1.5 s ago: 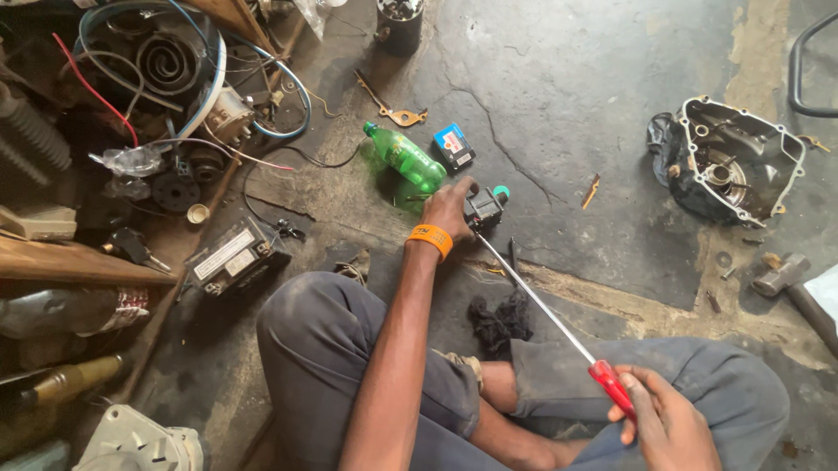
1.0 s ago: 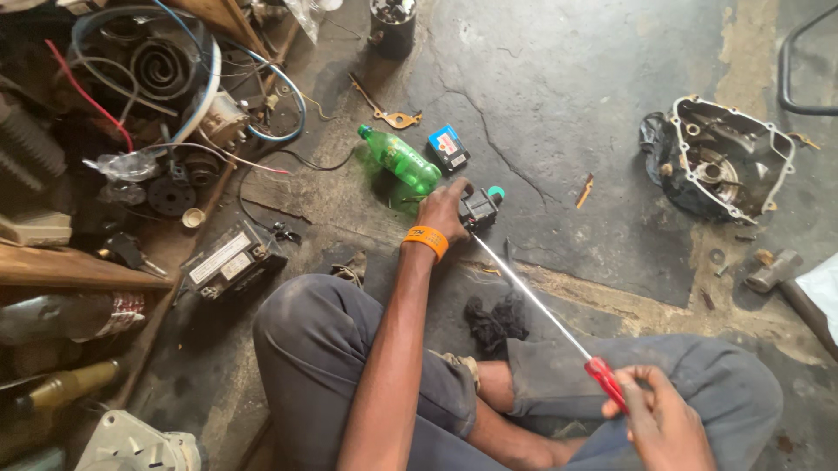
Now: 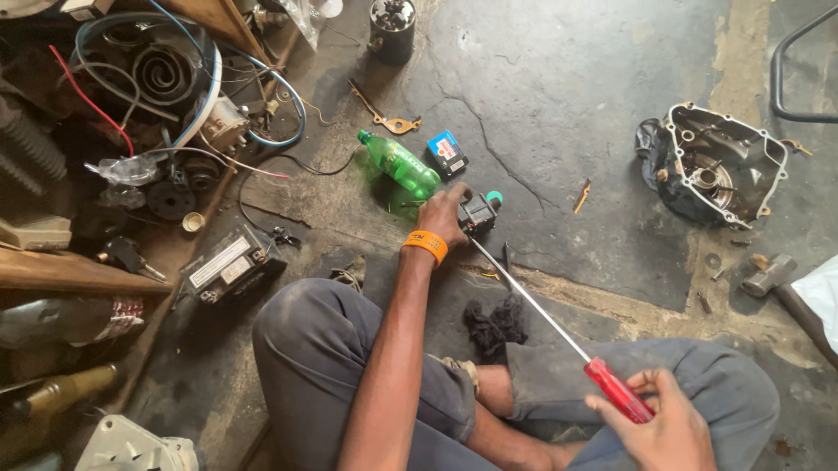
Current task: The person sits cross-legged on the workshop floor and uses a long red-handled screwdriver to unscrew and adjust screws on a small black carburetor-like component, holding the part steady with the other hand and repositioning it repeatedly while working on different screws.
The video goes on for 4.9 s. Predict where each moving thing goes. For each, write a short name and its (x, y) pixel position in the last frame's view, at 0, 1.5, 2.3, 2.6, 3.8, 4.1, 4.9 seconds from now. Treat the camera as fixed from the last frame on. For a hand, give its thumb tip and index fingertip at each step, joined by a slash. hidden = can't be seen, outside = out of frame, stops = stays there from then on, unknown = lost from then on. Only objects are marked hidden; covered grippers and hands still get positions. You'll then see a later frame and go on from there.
long red-handled screwdriver: (564, 335) (572, 339) (561, 349) (568, 346) (562, 347) (560, 341) (544, 350)
right hand: (603, 399)/(632, 386) (611, 405)/(640, 388) (623, 405)/(607, 394) (617, 419)/(631, 396) (613, 397)/(597, 389) (594, 409)/(608, 386) (587, 407)/(571, 403)

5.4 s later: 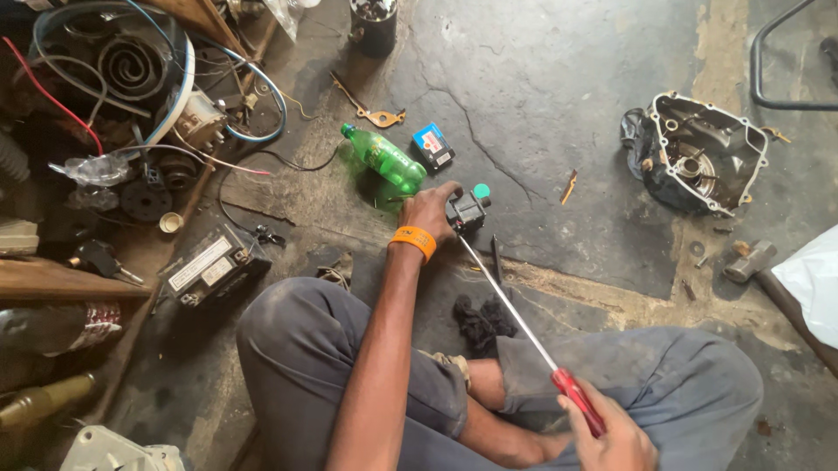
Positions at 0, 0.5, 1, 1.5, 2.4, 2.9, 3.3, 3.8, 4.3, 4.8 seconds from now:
long red-handled screwdriver: (534, 340) (536, 338) (531, 336) (511, 347) (563, 305) (523, 232) (518, 223) stops
black carburetor-like component: (462, 212) (463, 211) (463, 211) (462, 210) (442, 167) (391, 108) (377, 126) (471, 139) (493, 223) (499, 229)
left hand: (457, 225)/(458, 191) (456, 226)/(458, 190) (455, 226)/(458, 190) (454, 222)/(460, 188) (451, 193)/(427, 154) (379, 104)/(376, 91) (370, 109)/(369, 103) (456, 114)/(461, 128) (493, 191)/(470, 211) (502, 207)/(478, 211)
right hand: (565, 400)/(572, 382) (575, 398)/(578, 384) (564, 395)/(576, 377) (541, 393)/(522, 392) (585, 347)/(575, 336) (529, 272)/(540, 255) (398, 225)/(395, 208) (399, 236)/(392, 219) (521, 255)/(517, 248) (506, 254)/(506, 248)

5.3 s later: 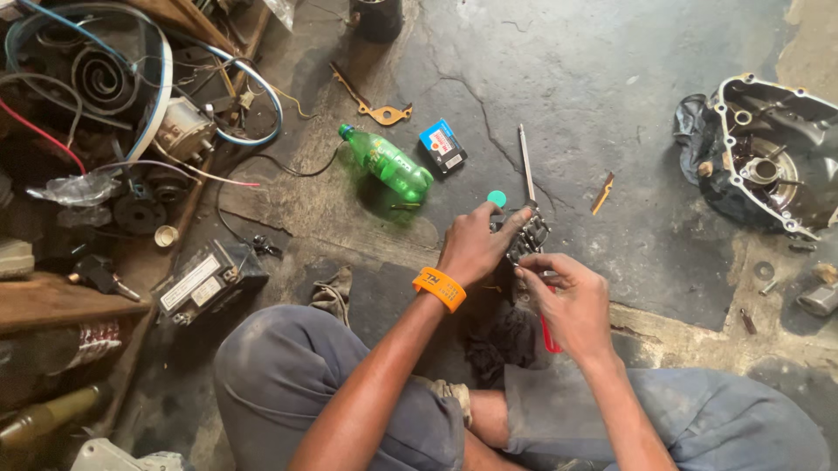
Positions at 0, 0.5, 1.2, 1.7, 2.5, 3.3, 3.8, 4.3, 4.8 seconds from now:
black carburetor-like component: (524, 235) (526, 237) (528, 240) (528, 239) (528, 240) (528, 241) (528, 241) (519, 238) (509, 224)
left hand: (528, 214)/(498, 213) (535, 222)/(501, 217) (537, 222)/(501, 219) (534, 221)/(500, 222) (538, 226)/(502, 221) (537, 228)/(502, 226) (537, 228)/(502, 224) (530, 221)/(497, 214) (521, 214)/(492, 204)
right hand: (521, 273)/(525, 262) (525, 264)/(534, 269) (527, 273)/(535, 268) (526, 275)/(533, 266) (524, 273)/(535, 271) (524, 277)/(534, 270) (521, 275)/(532, 269) (515, 265)/(526, 262) (483, 242)/(482, 222)

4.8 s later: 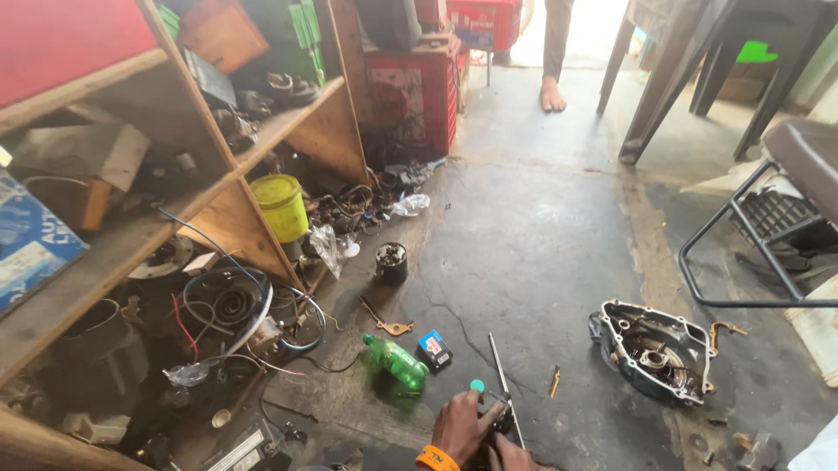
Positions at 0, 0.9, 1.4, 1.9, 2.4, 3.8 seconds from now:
long red-handled screwdriver: (508, 403) (508, 403) (530, 415) outside outside outside
black carburetor-like component: (494, 416) (483, 407) (479, 407) (480, 394) stops
left hand: (501, 405)/(478, 400) (492, 402)/(471, 387) (484, 388)/(463, 386) (475, 368)/(460, 382) (473, 366)/(449, 376) (490, 399)/(463, 377)
right hand: (477, 442)/(473, 421) (493, 437)/(514, 398) (562, 466)/(562, 457) outside outside outside

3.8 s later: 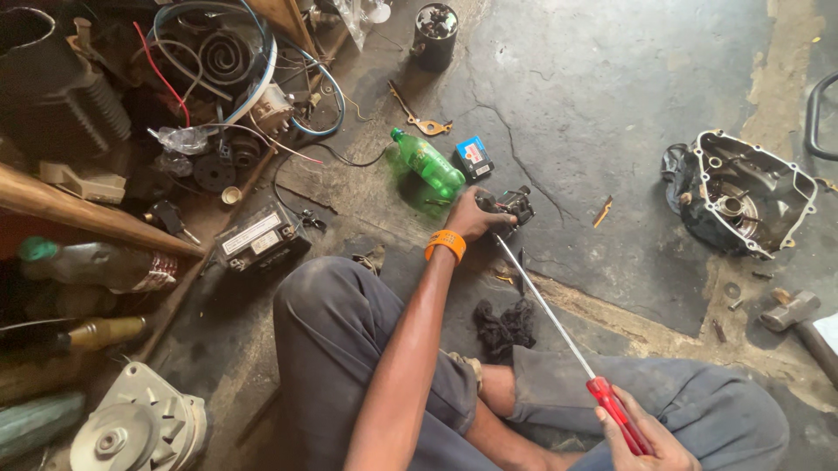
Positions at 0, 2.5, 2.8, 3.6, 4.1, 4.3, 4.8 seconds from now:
green plastic bottle: (431, 165) (431, 165) (426, 168) (409, 183) stops
left hand: (518, 219)/(491, 194) (501, 232)/(476, 197) (507, 231)/(479, 192) (510, 234)/(483, 204) (511, 235)/(485, 208) stops

